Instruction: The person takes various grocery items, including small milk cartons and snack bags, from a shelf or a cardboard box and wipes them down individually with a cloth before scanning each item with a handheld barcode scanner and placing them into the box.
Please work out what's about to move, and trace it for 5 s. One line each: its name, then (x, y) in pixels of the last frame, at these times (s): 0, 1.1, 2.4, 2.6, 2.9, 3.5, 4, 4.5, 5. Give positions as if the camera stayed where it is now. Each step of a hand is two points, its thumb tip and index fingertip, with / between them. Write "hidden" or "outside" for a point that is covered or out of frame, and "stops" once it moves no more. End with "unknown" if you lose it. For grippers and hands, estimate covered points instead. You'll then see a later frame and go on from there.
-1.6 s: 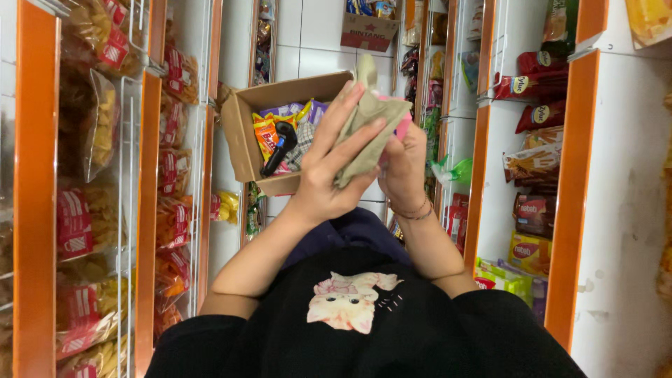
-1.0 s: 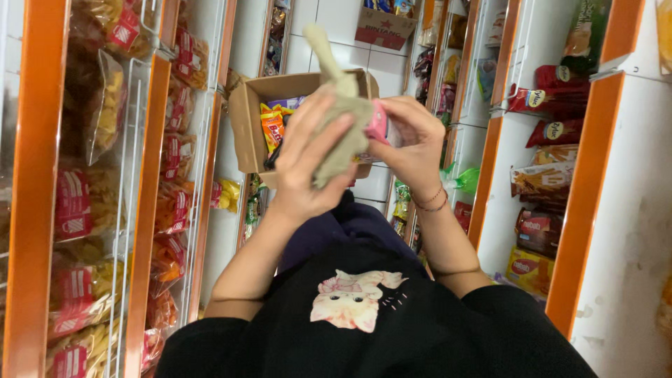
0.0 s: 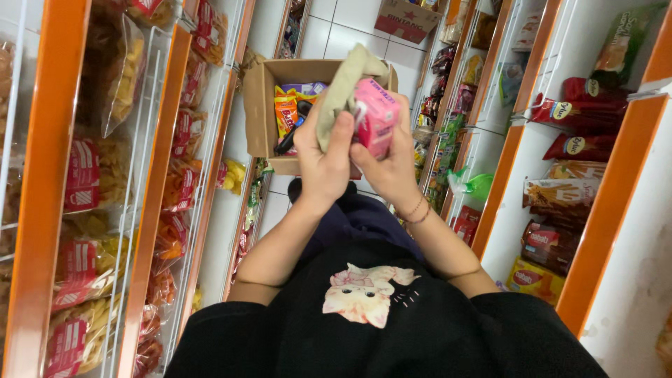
pink Ultra Milk carton: (375, 118) (401, 130) (401, 114) (401, 101) (385, 104) (414, 116) (391, 145) (395, 118) (363, 138)
olive green cloth: (343, 89) (364, 123) (356, 111) stops
white checkered cloth: (329, 130) (329, 130) (360, 113) (372, 107) (364, 124) (375, 154) (353, 125) (351, 154) (334, 114)
left hand: (358, 115)/(348, 84) (372, 126)/(365, 117) (348, 138)/(373, 105) (392, 145)/(392, 100) (391, 149)/(395, 127) (371, 175)/(396, 154) (344, 153)/(365, 115) (351, 180)/(355, 148) (353, 128)/(335, 80)
right hand: (350, 149)/(368, 107) (404, 127)/(398, 110) (395, 118)/(411, 96) (398, 117)/(399, 90) (404, 130)/(393, 84) (451, 104)/(402, 90) (371, 165)/(369, 129) (397, 117)/(407, 78) (369, 127)/(361, 114)

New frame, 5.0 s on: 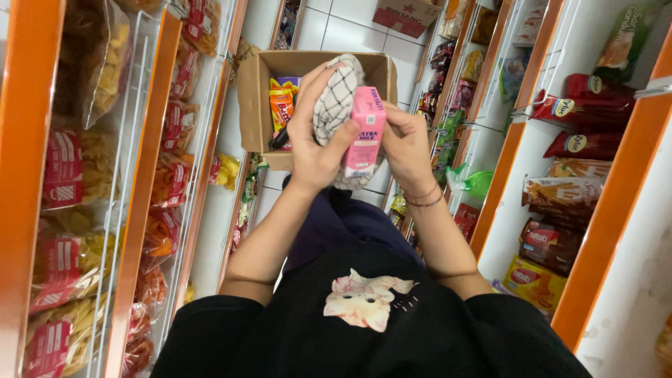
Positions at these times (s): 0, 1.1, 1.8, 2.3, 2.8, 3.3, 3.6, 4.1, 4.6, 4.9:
pink Ultra Milk carton: (364, 132) (411, 97) (378, 111) (364, 112) (378, 98) (382, 97) (384, 106) (357, 107) (279, 127) (133, 251)
white checkered cloth: (336, 105) (355, 141) (341, 116) stops
black handheld barcode scanner: (280, 139) (280, 139) (280, 139) (300, 104) (342, 145) (341, 149) (310, 112) (298, 120) stops
left hand: (356, 121)/(338, 69) (367, 158)/(365, 136) (332, 119)/(325, 113) (304, 125)/(291, 114) (338, 183)/(342, 158) (338, 184)/(342, 158) (313, 136)/(299, 110) (316, 119)/(314, 103) (274, 180)/(240, 137) (158, 318)/(79, 290)
right hand: (372, 120)/(363, 107) (428, 92)/(405, 65) (380, 108)/(380, 95) (363, 110)/(363, 100) (378, 94)/(379, 84) (384, 93)/(388, 82) (384, 102)/(387, 96) (371, 108)/(367, 88) (286, 154)/(306, 89) (171, 272)/(160, 188)

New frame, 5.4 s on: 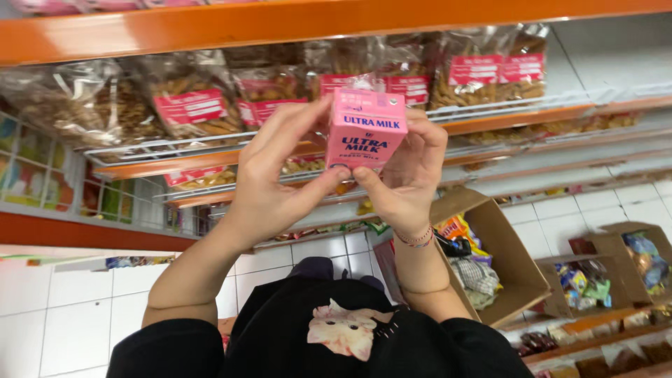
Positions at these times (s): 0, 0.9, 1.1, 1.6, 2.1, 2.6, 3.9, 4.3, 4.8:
pink Ultra Milk carton: (365, 132) outside outside outside outside outside outside outside outside
left hand: (345, 170)/(329, 97) (38, 36)/outside (35, 29)/outside (28, 20)/outside (38, 11)/outside (6, 9)/outside (51, 5)/outside outside outside
right hand: (355, 169)/(407, 127) outside outside outside outside outside outside outside outside

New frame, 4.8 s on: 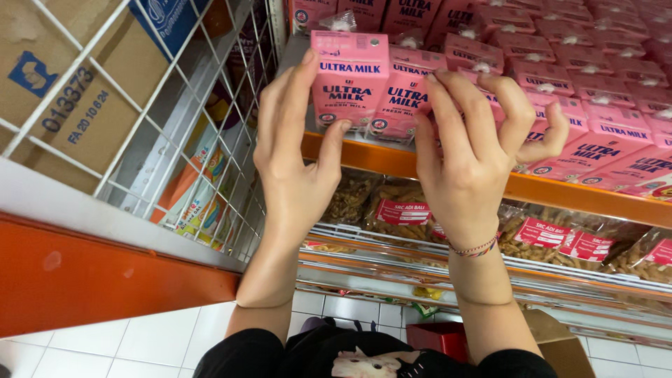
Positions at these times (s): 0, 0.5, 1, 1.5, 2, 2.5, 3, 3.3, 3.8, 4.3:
white checkered cloth: hidden hidden hidden outside outside outside outside outside outside (550, 375)
left hand: (339, 119)/(310, 72) (332, 119)/(313, 72) (349, 127)/(296, 75) (427, 262)/(430, 254) (571, 342)/(585, 335) outside outside outside outside outside
right hand: (428, 121)/(430, 92) (423, 122)/(432, 91) (422, 129)/(428, 93) (431, 227)/(443, 224) (572, 339)/(594, 335) outside outside outside outside outside

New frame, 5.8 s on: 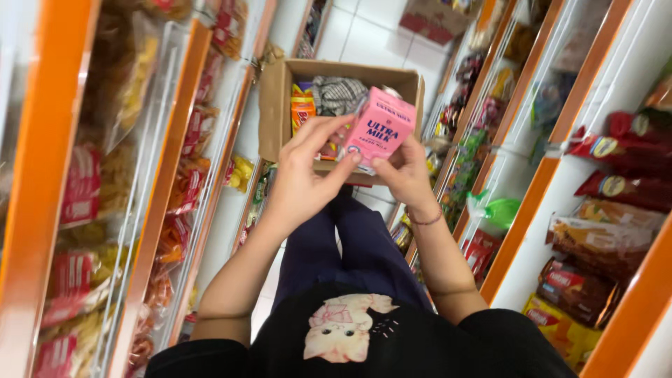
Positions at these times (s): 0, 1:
pink Ultra Milk carton: (379, 130) outside
left hand: (358, 153)/(351, 112) outside
right hand: (373, 158)/(378, 119) outside

